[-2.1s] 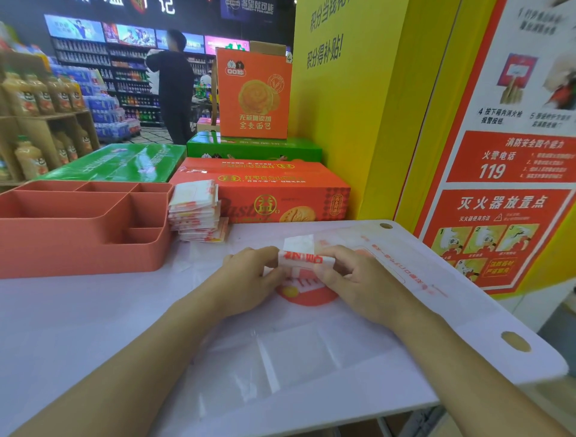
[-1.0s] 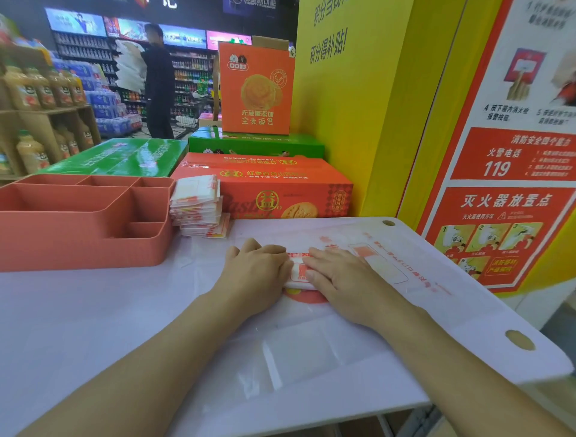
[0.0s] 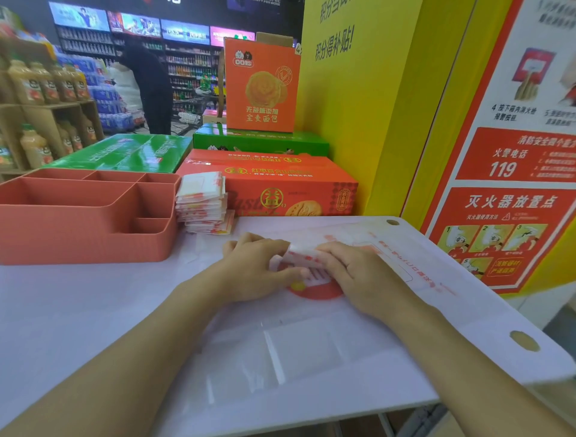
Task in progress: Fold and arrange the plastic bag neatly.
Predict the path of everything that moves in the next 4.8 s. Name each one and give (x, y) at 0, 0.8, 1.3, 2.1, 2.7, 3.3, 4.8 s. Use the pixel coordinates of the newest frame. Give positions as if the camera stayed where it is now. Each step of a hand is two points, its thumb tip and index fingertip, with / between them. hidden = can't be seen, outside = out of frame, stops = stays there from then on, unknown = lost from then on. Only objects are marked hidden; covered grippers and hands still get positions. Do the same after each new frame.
white plastic bag with red print: (303, 258) (297, 220) (257, 220) stops
white plastic bag with red print: (306, 311) (306, 311) (306, 311) (306, 311) (305, 298) (318, 293) (308, 297)
left hand: (306, 267)/(290, 262) (284, 204)/(294, 228) (250, 213)/(260, 207) (278, 264)/(258, 259) (279, 264)/(259, 265) (331, 333)/(325, 304) (234, 318)/(221, 323)
right hand: (321, 252)/(310, 254) (308, 231)/(303, 225) (277, 221)/(278, 219) (259, 221)/(275, 224) (319, 258)/(318, 259) (346, 284)/(347, 271) (427, 316)/(444, 339)

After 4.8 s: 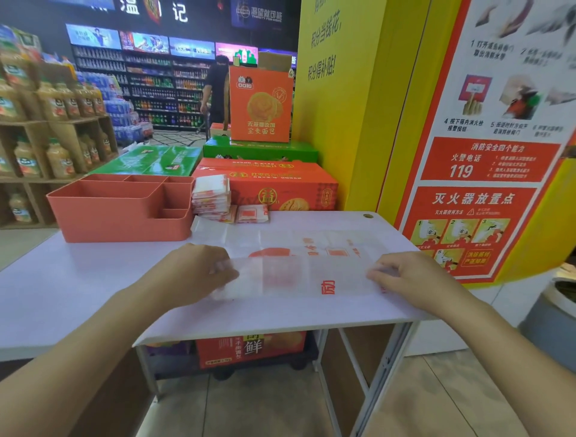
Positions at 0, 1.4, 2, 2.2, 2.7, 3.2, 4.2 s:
white plastic bag with red print: (292, 268) (285, 269) (286, 261) stops
left hand: (236, 271)/(226, 276) (275, 296)/(275, 268) (251, 288)/(261, 267) (235, 270)/(251, 267) (222, 243)/(221, 250) (219, 240)/(226, 239) (281, 263)/(280, 243)
right hand: (370, 271)/(380, 286) (305, 295)/(298, 270) (350, 276)/(335, 262) (357, 266)/(343, 263) (363, 250)/(370, 255) (355, 246)/(353, 238) (288, 267)/(287, 246)

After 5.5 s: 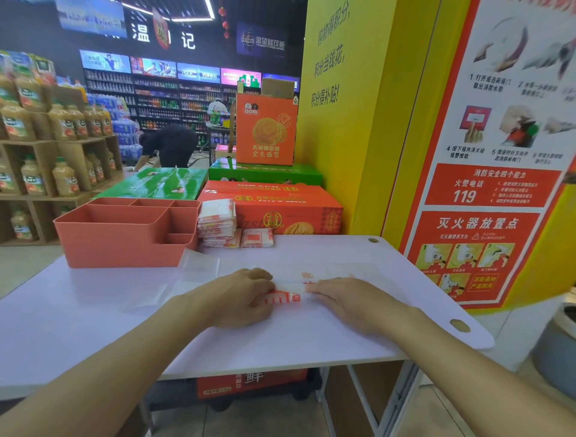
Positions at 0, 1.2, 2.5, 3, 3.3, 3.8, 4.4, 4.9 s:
white plastic bag with red print: (292, 287) (290, 270) (298, 277) (309, 274) (305, 275) (297, 274) (299, 272) (300, 280)
left hand: (270, 305)/(275, 286) (229, 263)/(210, 266) (287, 282)/(281, 262) (281, 277)/(275, 274) (288, 291)/(287, 277) (274, 297)/(282, 275) (268, 273)/(282, 268) (267, 279)/(275, 279)
right hand: (321, 290)/(307, 284) (363, 266)/(370, 277) (314, 279)/(326, 263) (339, 272)/(340, 263) (302, 290)/(296, 277) (302, 287)/(297, 280) (305, 262)/(310, 266) (307, 259)/(305, 261)

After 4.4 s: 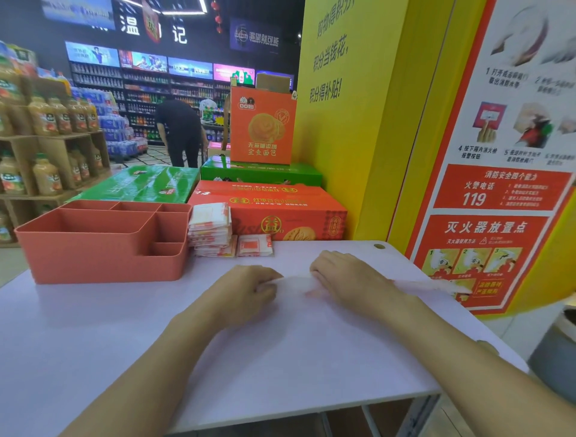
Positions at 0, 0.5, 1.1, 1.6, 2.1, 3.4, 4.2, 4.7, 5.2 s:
white plastic bag with red print: (304, 287) (305, 295) (290, 298) (286, 296) (286, 301) (296, 285) (303, 296) (303, 300) (301, 302)
left hand: (269, 288)/(285, 282) (269, 295)/(278, 295) (254, 296)/(258, 282) (257, 275)/(260, 278) (265, 303)/(266, 288) (278, 277)/(278, 278) (287, 290)/(288, 281) (286, 288)/(289, 282) (291, 291)/(302, 284)
right hand: (312, 276)/(317, 279) (312, 271)/(310, 273) (296, 295)/(292, 295) (267, 316)/(291, 309) (286, 306)/(282, 286) (292, 301)/(304, 309) (315, 295)/(317, 293) (316, 294)/(307, 286) (302, 300)/(312, 307)

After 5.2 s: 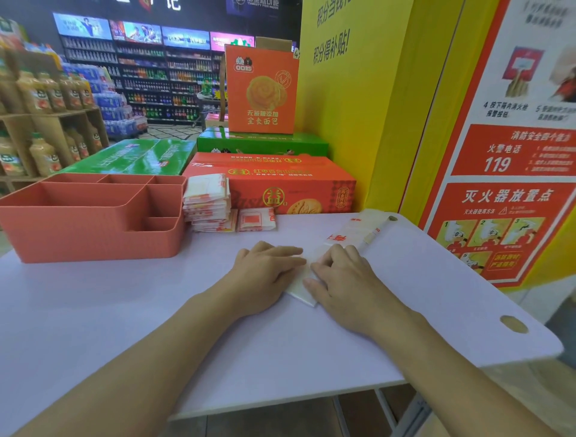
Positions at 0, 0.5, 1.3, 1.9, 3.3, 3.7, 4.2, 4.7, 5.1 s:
white plastic bag with red print: (306, 278) (309, 272) (314, 260) (315, 260) (318, 269) (316, 261) stops
left hand: (296, 266)/(307, 259) (298, 277)/(308, 260) (292, 292)/(300, 256) (287, 256)/(289, 262) (298, 271)/(317, 260) (308, 277)/(320, 259) (316, 285)/(314, 261) (298, 269)/(303, 267) (296, 261)/(288, 269)
right hand: (307, 275)/(318, 283) (307, 293)/(310, 261) (318, 272)/(318, 283) (341, 246)/(330, 263) (331, 272)/(322, 266) (319, 281)/(316, 255) (312, 290)/(312, 268) (316, 273)/(315, 269) (331, 265)/(330, 268)

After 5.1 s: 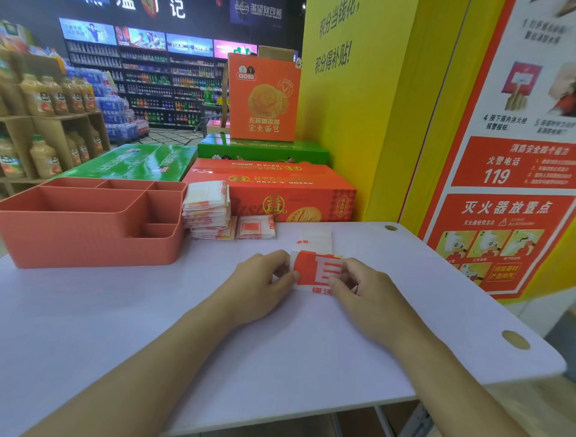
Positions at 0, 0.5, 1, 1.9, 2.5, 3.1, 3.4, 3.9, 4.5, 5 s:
left hand: (295, 271)/(288, 279) (296, 269)/(290, 270) (299, 276)/(308, 263) (299, 275)/(296, 274) (295, 264)/(289, 266) (299, 272)/(305, 265) (303, 277)/(305, 267) (305, 259)/(294, 270) (296, 263)/(294, 262) (296, 269)/(284, 258)
right hand: (331, 276)/(329, 278) (325, 282)/(330, 263) (325, 282)/(312, 265) (332, 274)/(324, 276) (328, 280)/(333, 253) (328, 279)/(316, 265) (329, 278)/(315, 265) (331, 273)/(324, 269) (334, 267)/(329, 262) (327, 270)/(326, 260)

